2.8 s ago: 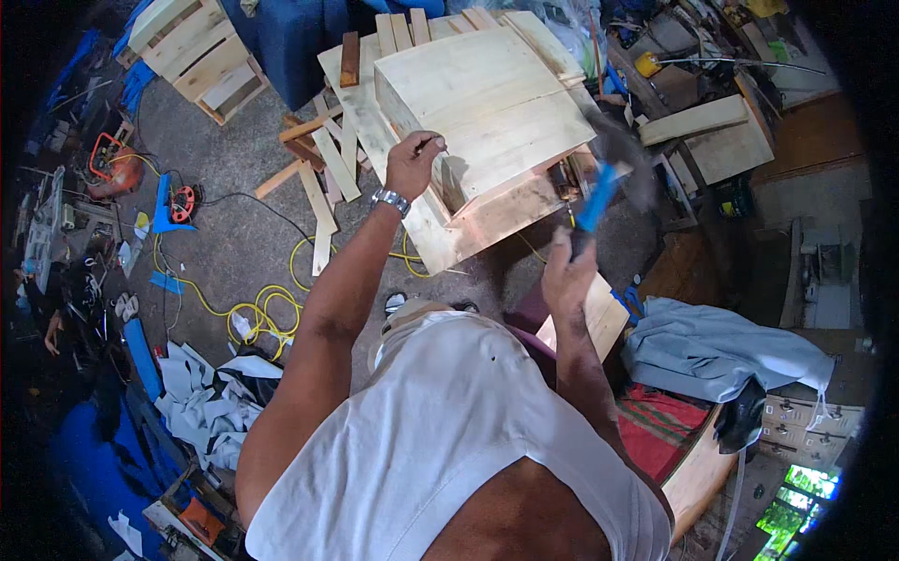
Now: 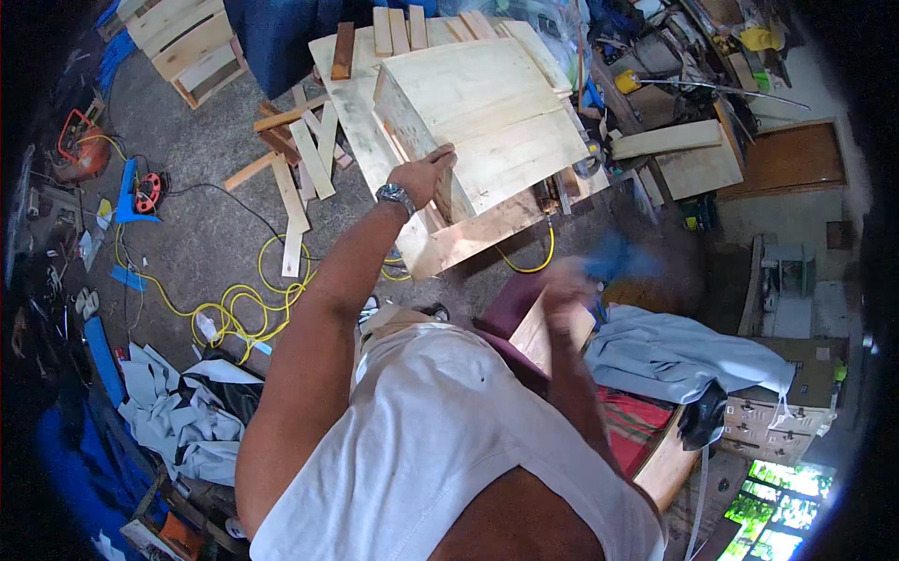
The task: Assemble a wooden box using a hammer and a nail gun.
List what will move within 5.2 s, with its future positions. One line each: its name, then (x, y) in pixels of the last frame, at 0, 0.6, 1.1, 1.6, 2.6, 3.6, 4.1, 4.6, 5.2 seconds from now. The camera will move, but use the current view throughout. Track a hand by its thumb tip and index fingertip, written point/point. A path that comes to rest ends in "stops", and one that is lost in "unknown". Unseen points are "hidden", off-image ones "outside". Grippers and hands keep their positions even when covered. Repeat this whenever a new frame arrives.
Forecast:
blue-handled claw hammer: (607, 261) (482, 242) (492, 252) (465, 285) (518, 263) (534, 273) (517, 260) (530, 217) (514, 192)
plywood box with inner braces: (478, 126) (455, 126) (449, 128) (447, 124) (430, 134) (461, 112) stops
left hand: (410, 180)/(433, 157) (407, 181)/(433, 159) (408, 185)/(433, 164) (383, 80)/(365, 74) (335, 166)/(317, 172) (395, 285)/(394, 289) (405, 257)/(403, 248) (446, 163)/(439, 156) (447, 170)/(443, 165)
right hand: (584, 257)/(582, 257) (483, 284)/(499, 275) (490, 301)/(500, 299) (473, 333)/(476, 335) (518, 298)/(516, 315) (533, 295)/(537, 307) (525, 291)/(528, 303) (535, 266)/(538, 277) (520, 241)/(523, 249)

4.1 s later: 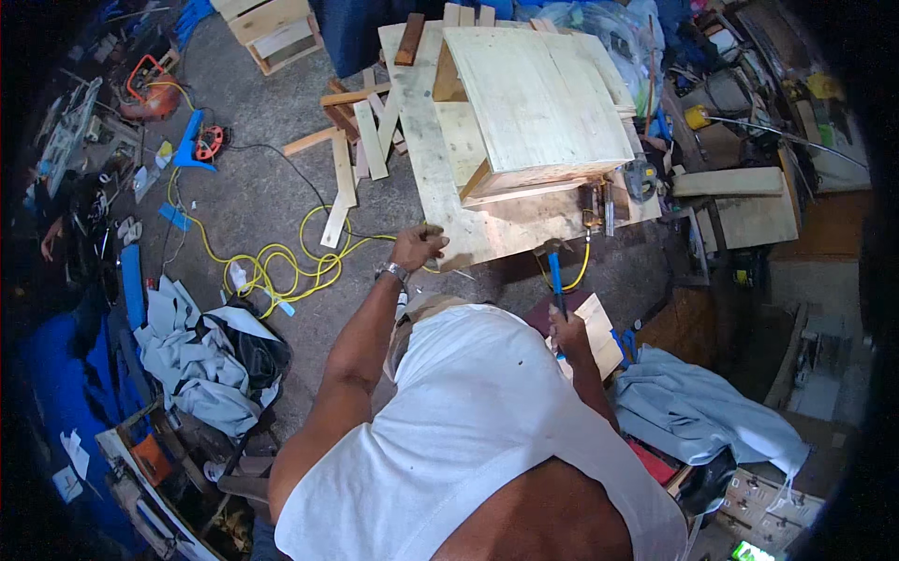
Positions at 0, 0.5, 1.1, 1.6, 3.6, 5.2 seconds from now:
blue-handled claw hammer: (555, 273) (579, 227) (570, 196) (541, 192) (524, 196) (828, 308)
left hand: (442, 237)/(443, 228) (500, 150)/(496, 143) (501, 158)/(498, 153) (499, 161)/(500, 156) (388, 205)/(390, 207) (462, 146)/(485, 127)
right hand: (554, 308)/(553, 321) (566, 278)/(567, 292) (555, 246)/(559, 258) (543, 235)/(556, 243) (540, 235)/(554, 241) (685, 239)/(671, 218)

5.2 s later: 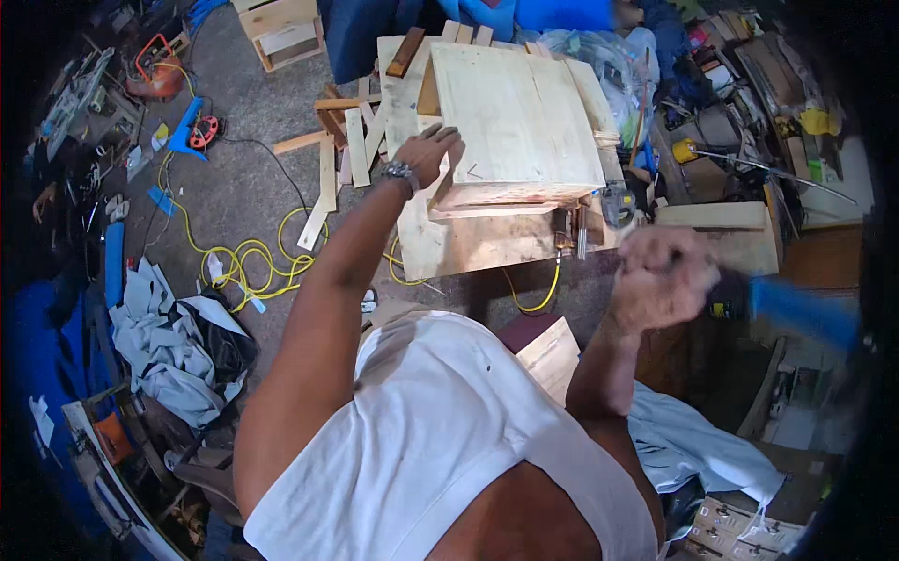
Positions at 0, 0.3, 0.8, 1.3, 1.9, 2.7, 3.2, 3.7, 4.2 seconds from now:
blue-handled claw hammer: (794, 309) (525, 186) (512, 194) (502, 201) (492, 245) (555, 352) (602, 230) (595, 228) (595, 228)
plywood box with inner braces: (510, 126) (510, 126) (510, 126) (510, 126) (499, 119) (512, 125) (541, 128) (536, 122) (521, 114)
left hand: (434, 158)/(457, 141) (423, 160)/(455, 148) (427, 165)/(461, 149) (424, 160)/(460, 143) (435, 159)/(459, 148) (479, 170)/(466, 163) (466, 188)/(450, 149) (482, 183)/(447, 153) (391, 152)/(362, 158)
right hand: (635, 245)/(623, 226) (519, 236)/(531, 243) (512, 243)/(522, 251) (501, 250)/(516, 253) (488, 292)/(502, 294) (559, 350)/(556, 345) (594, 259)/(591, 250) (579, 183)/(576, 184) (542, 144)/(542, 133)

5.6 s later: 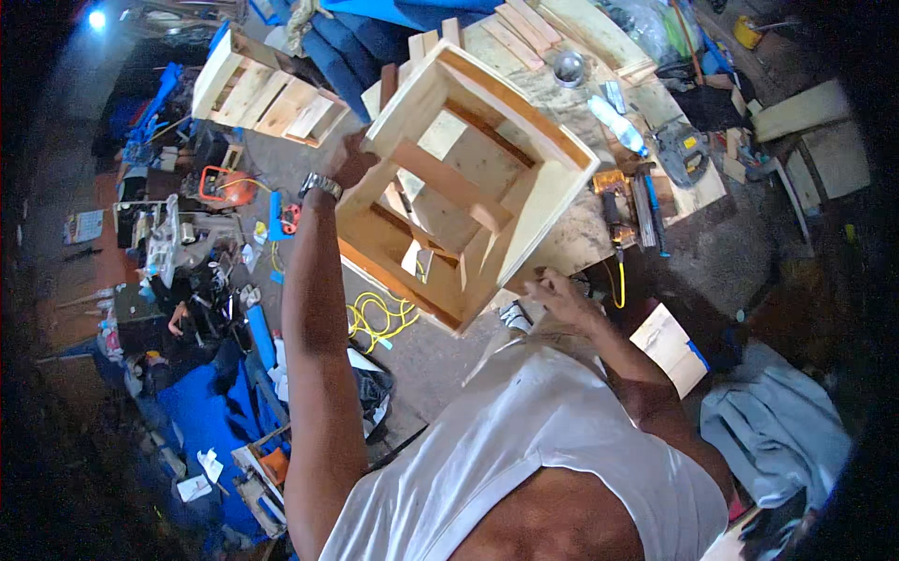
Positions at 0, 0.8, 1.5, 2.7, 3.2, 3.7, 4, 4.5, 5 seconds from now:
plywood box with inner braces: (461, 189) (459, 159) (450, 175) (448, 188) (443, 199) (473, 215) (478, 208) (448, 188) (467, 166)
left hand: (376, 158)/(376, 131) (399, 130)/(399, 132) (481, 229)/(471, 213) (501, 189)/(479, 190) (502, 205)/(481, 204) (513, 200)/(485, 202) (515, 201)/(485, 197) (503, 187)/(478, 178) (412, 247)/(438, 227)
right hand: (528, 289)/(533, 278) (574, 339)/(581, 339) (614, 290)/(618, 291) (608, 218)/(609, 220) (577, 88)/(569, 85) (568, 79)/(562, 77) (573, 82)/(573, 79) (526, 53)/(523, 54) (430, 283)/(418, 264)

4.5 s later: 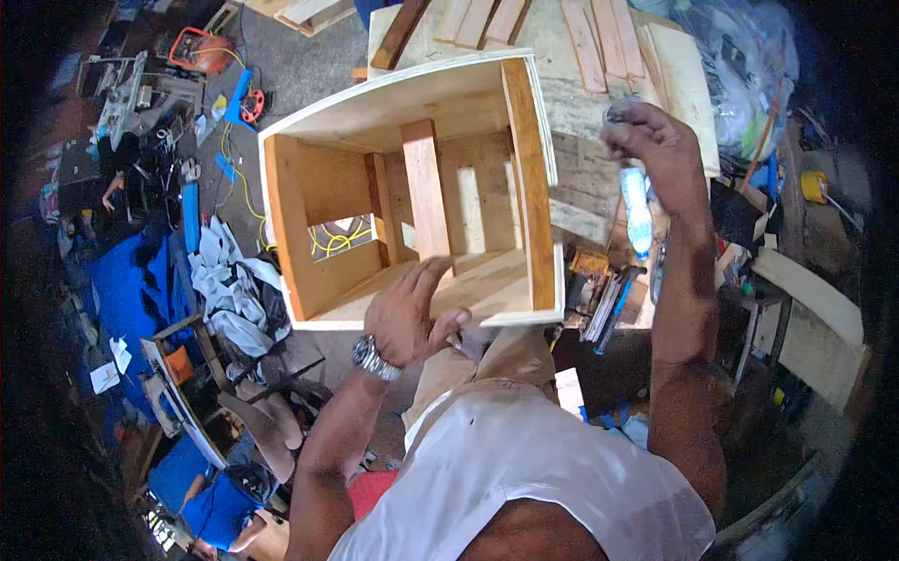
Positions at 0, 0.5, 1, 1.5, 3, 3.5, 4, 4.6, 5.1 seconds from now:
blue-handled claw hammer: (615, 309) (615, 309) (615, 309) (615, 309) (412, 405) (395, 365) (423, 359) (419, 429) (408, 355)
plywood box with inner braces: (414, 196) (448, 178) (448, 178) (448, 178) (448, 178) (448, 178) (448, 178) (448, 178) (421, 221)
small metal nail: hidden hidden (429, 419) hidden (462, 348) (452, 309) (452, 310) (447, 303) (447, 303)
left hand: (465, 314)/(444, 263) (335, 324)/(369, 324) (422, 405)/(439, 375) (436, 381)/(441, 385) (465, 316)/(472, 305) (462, 280)/(470, 272) (461, 278)/(468, 271) (485, 285)/(498, 277) (502, 344)/(521, 333)
right hand: (611, 134)/(604, 123) (342, 398)/(333, 383) (441, 406)/(443, 389) (596, 340)/(605, 344) (385, 386)/(386, 382) (365, 348)/(356, 331) (389, 338)/(376, 319) (406, 396)/(397, 379) (389, 339)/(377, 323)

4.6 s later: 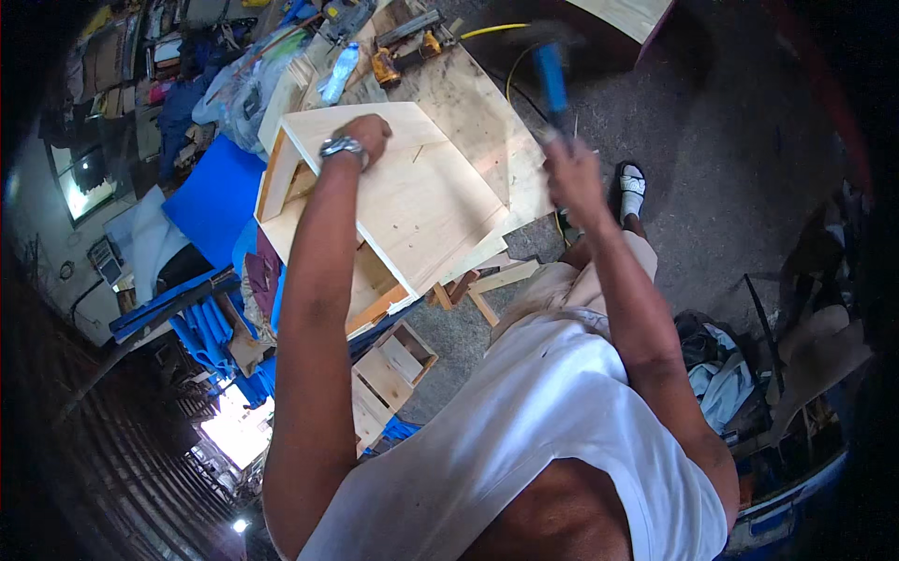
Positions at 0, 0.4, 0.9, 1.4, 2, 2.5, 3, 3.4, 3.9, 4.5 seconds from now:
blue-handled claw hammer: (555, 91) (471, 163) (459, 173) (421, 190) (395, 195) (375, 236) (492, 127) (577, 61) (640, 22) (390, 4)
plywood box with inner braces: (386, 203) (388, 209) (377, 210) (364, 208) (356, 204) (329, 244) (323, 270) (320, 270) (340, 227) (355, 221)
left hand: (386, 139)/(385, 133) (342, 115)/(336, 110) (340, 112)/(335, 109) (337, 112)/(330, 109) (343, 110)/(338, 108) (321, 115)/(327, 101) (215, 289)/(221, 269) (222, 284)/(232, 275) (314, 200)/(324, 209) (360, 188)/(362, 204)
right hand: (550, 135)/(546, 158) (487, 190)/(498, 210) (498, 202)/(499, 207) (510, 183)/(515, 187) (535, 174)/(530, 181) (499, 211)/(515, 226) (730, 221)/(744, 228) (708, 138)/(719, 133) (675, 28)/(682, 30) outside

